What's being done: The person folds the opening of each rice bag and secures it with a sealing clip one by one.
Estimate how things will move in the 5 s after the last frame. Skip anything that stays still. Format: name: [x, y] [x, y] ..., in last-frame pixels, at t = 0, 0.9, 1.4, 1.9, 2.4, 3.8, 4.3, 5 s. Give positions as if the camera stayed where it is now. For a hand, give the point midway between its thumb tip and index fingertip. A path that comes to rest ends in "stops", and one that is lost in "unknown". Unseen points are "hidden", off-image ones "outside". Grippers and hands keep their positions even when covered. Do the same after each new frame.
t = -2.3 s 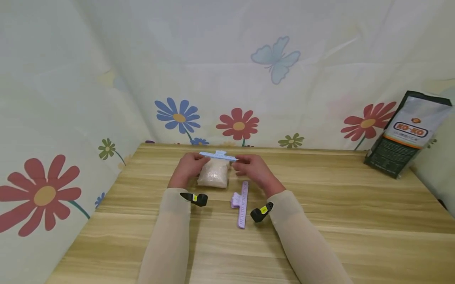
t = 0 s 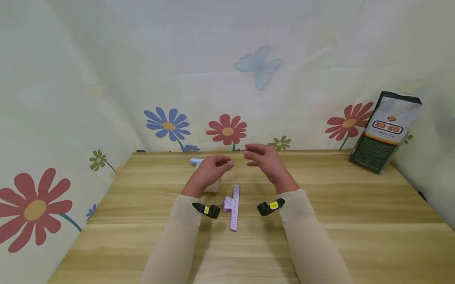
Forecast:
left hand: [228, 161] [253, 156] [268, 155] [279, 156] [292, 154] [320, 146] [331, 142] [344, 136]
right hand: [240, 149] [264, 134] [284, 131] [298, 131] [319, 128] [372, 119] [392, 115] [404, 112]

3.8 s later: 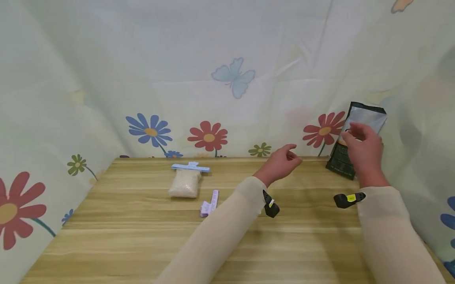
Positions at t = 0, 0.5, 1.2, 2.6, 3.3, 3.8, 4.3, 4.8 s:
green and white KO-KO rice bag: [352, 140] [352, 140] [352, 140] [355, 141] [347, 149] [331, 162] [326, 167] [313, 175]
left hand: [294, 152] [304, 148] [316, 142] [320, 142] [322, 141] [317, 140] [310, 149] [299, 154]
right hand: [341, 126] [359, 123] [370, 120] [367, 118] [356, 129] [342, 137] [337, 140] [329, 143]

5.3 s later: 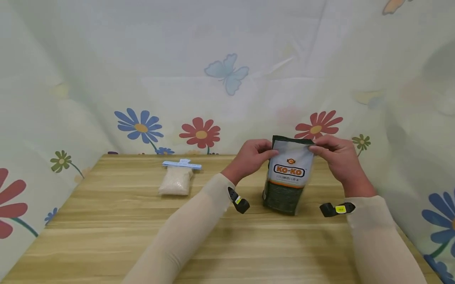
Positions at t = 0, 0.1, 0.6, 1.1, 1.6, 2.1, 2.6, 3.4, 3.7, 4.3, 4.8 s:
green and white KO-KO rice bag: [287, 175] [284, 176] [267, 178] [255, 180] [245, 178] stops
left hand: [273, 153] [270, 153] [254, 153] [238, 157] [228, 156] [238, 148] [236, 145] [232, 145] [231, 143] [231, 145] [236, 147]
right hand: [304, 146] [301, 147] [285, 152] [269, 150] [257, 147] [252, 150] [253, 150] [256, 151] [254, 153] [249, 155] [243, 158]

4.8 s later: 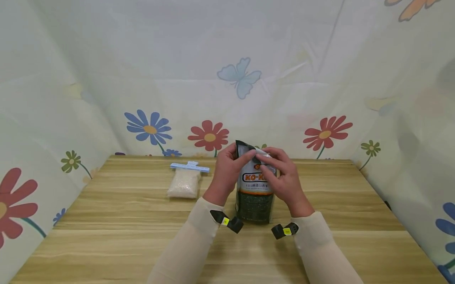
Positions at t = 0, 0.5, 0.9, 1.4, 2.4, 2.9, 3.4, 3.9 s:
left hand: [248, 150] [249, 151] [250, 151] [250, 150] [248, 149] [247, 148] [249, 150] [252, 159]

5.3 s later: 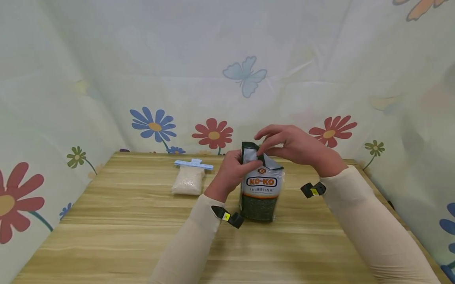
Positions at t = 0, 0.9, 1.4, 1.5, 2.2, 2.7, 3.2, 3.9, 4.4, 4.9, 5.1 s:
green and white KO-KO rice bag: [261, 184] [262, 183] [269, 191] [271, 191] [277, 191] [266, 189] [267, 188] stops
left hand: [257, 160] [254, 151] [270, 162] [273, 165] [268, 165] [255, 168] [256, 165] [253, 166] stops
right hand: [258, 156] [261, 152] [267, 150] [269, 150] [279, 155] [271, 159] [272, 149] [267, 152] stops

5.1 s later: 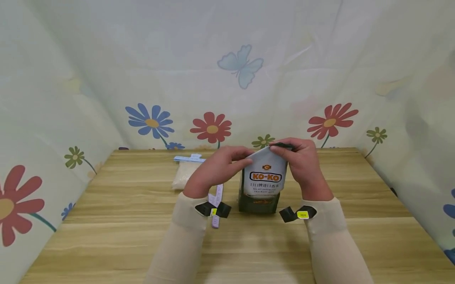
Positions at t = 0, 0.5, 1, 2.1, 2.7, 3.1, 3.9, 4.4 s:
left hand: [251, 159] [232, 156] [219, 163] [209, 185] [206, 191] [207, 195] [213, 190] [214, 192]

